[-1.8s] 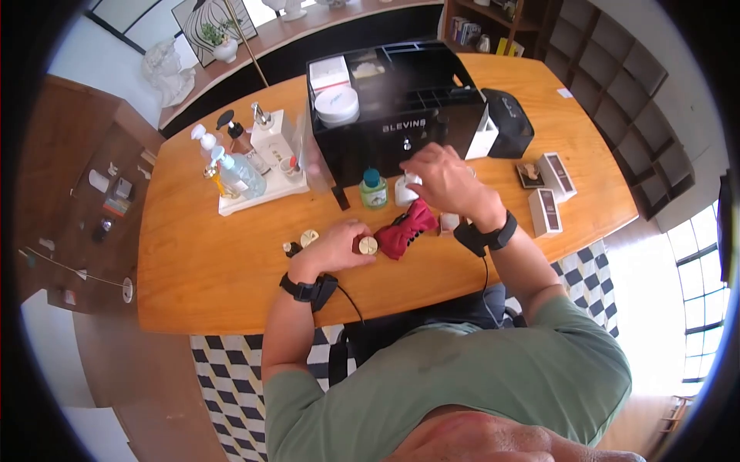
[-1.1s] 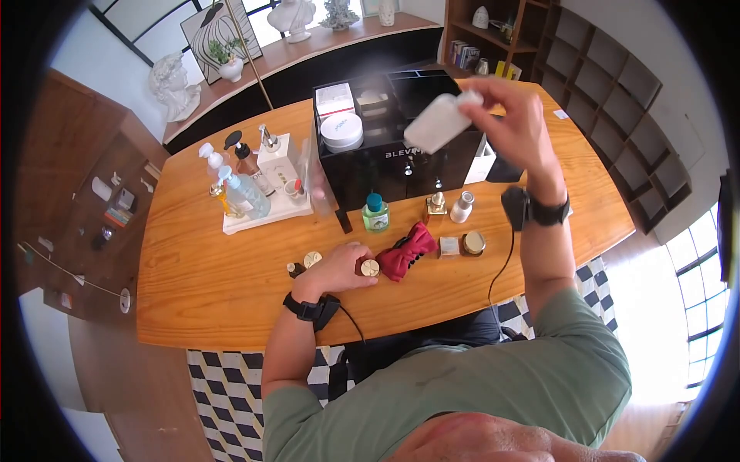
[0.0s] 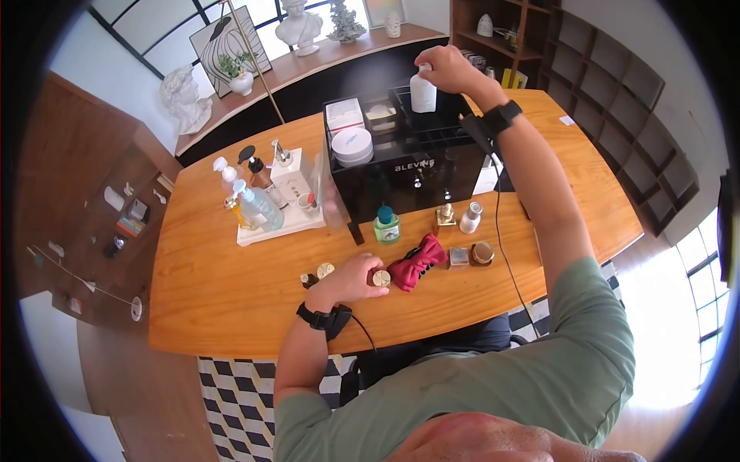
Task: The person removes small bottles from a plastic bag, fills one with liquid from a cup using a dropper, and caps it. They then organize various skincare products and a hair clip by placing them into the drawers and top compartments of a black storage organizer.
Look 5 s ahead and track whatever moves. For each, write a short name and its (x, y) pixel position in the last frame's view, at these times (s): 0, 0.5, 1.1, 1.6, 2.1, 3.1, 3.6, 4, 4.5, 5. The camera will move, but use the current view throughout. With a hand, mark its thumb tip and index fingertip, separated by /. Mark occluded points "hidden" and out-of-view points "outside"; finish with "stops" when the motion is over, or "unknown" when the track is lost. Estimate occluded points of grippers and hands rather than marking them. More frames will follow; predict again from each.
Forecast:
flat white lotion bottle: (423, 91) (412, 105) (412, 108) (409, 112) (411, 111) (409, 103) stops
small white bottle with silver cap: (471, 218) (471, 218) (471, 218) (471, 218) (471, 218) (470, 216) (487, 180) (455, 91) (425, 117) (421, 119)
right hand: (423, 70)/(425, 70) (409, 88)/(407, 78) (402, 88)/(413, 84) (395, 92)/(418, 91) (403, 91)/(410, 84) (478, 216)/(474, 202) (493, 176)/(498, 166) (457, 82)/(460, 73) (420, 117)/(433, 110) (420, 119)/(431, 113)

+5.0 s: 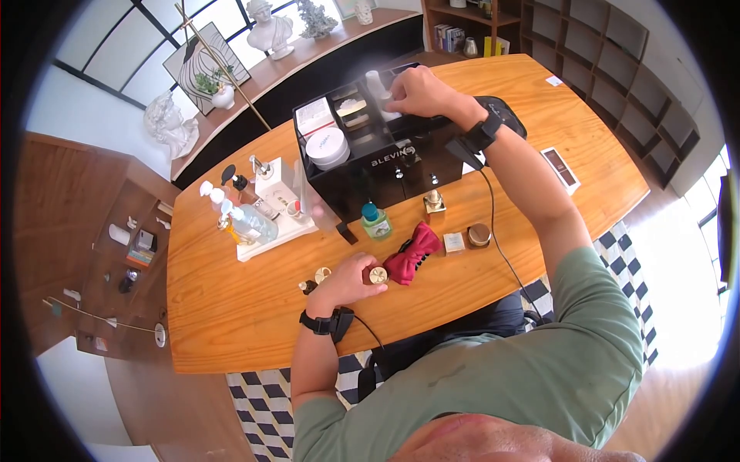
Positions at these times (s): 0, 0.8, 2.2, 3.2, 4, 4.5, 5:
square gold glass bottle: (434, 203) (434, 203) (436, 185) (408, 66) (399, 88) (392, 84) hidden
right hand: (389, 108)/(401, 99) (381, 71)/(388, 69) (441, 196)/(434, 173) (407, 75)/(417, 61) (404, 99)/(403, 85) (406, 96)/(404, 86) (429, 103)/(436, 96)

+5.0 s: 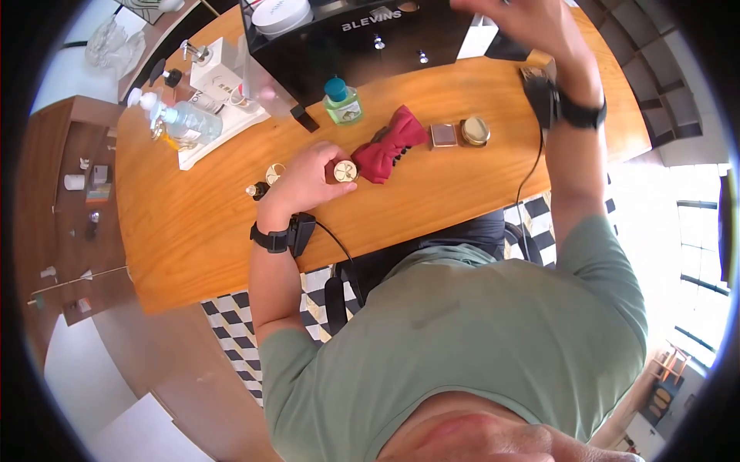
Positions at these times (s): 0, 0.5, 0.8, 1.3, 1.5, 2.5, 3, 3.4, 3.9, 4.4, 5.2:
round jar with gold lid: (474, 132) (474, 132) (473, 131) (490, 95) outside outside outside outside stops
right hand: outside (450, 132)/(442, 98) (480, 146)/(471, 118) (497, 111)/(502, 94) (514, 7)/outside outside outside outside outside outside outside

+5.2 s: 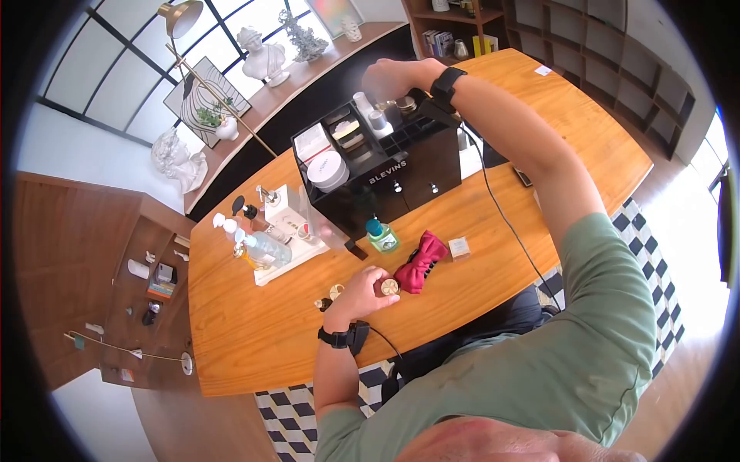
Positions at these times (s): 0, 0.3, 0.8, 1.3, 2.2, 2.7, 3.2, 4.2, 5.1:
small white bottle with silver cap: (379, 124) (379, 124) (381, 124) (390, 119) (418, 104) stops
small square jar with metallic lid: (458, 247) (458, 247) (458, 247) (458, 247) (458, 247) (458, 247) (461, 248) (446, 217) (399, 109)
right hand: (381, 96)/(379, 90) (367, 98)/(350, 89) (378, 119)/(380, 110) (382, 112)/(386, 101) (423, 100)/(412, 86) (451, 184)/(440, 163) (470, 252)/(462, 241) (459, 227)/(445, 206) (407, 104)/(403, 105)

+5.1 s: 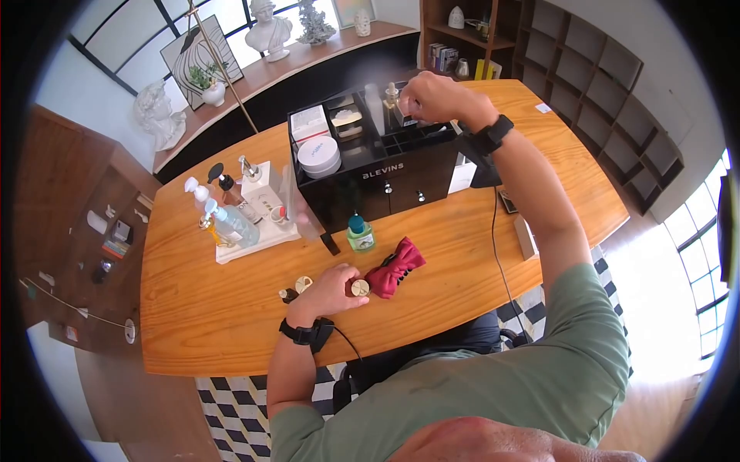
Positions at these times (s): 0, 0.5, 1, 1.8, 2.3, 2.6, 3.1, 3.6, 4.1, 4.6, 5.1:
right hand: (418, 108)/(414, 108) (411, 115)/(413, 114) (414, 113)/(413, 110) (393, 91)/(392, 88) (424, 108)/(423, 95) (407, 103)/(415, 91) (384, 94)/(393, 91) (469, 89)/(479, 85) (515, 186)/(530, 184) (507, 196)/(518, 191) (498, 212)/(509, 196)

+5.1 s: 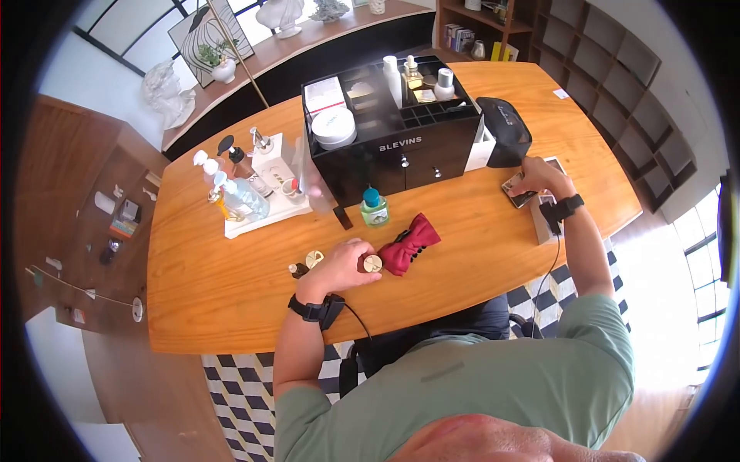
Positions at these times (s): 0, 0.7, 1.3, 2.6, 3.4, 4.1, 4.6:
dark square makeup compact: (518, 191) (425, 104) (367, 115) (364, 120) (368, 115) stops
right hand: (515, 193)/(526, 178) (436, 106)/(431, 93) (372, 108)/(388, 112) (377, 122)/(374, 116) (377, 130)/(361, 135) (463, 67)/(462, 60) (430, 85)/(429, 78)

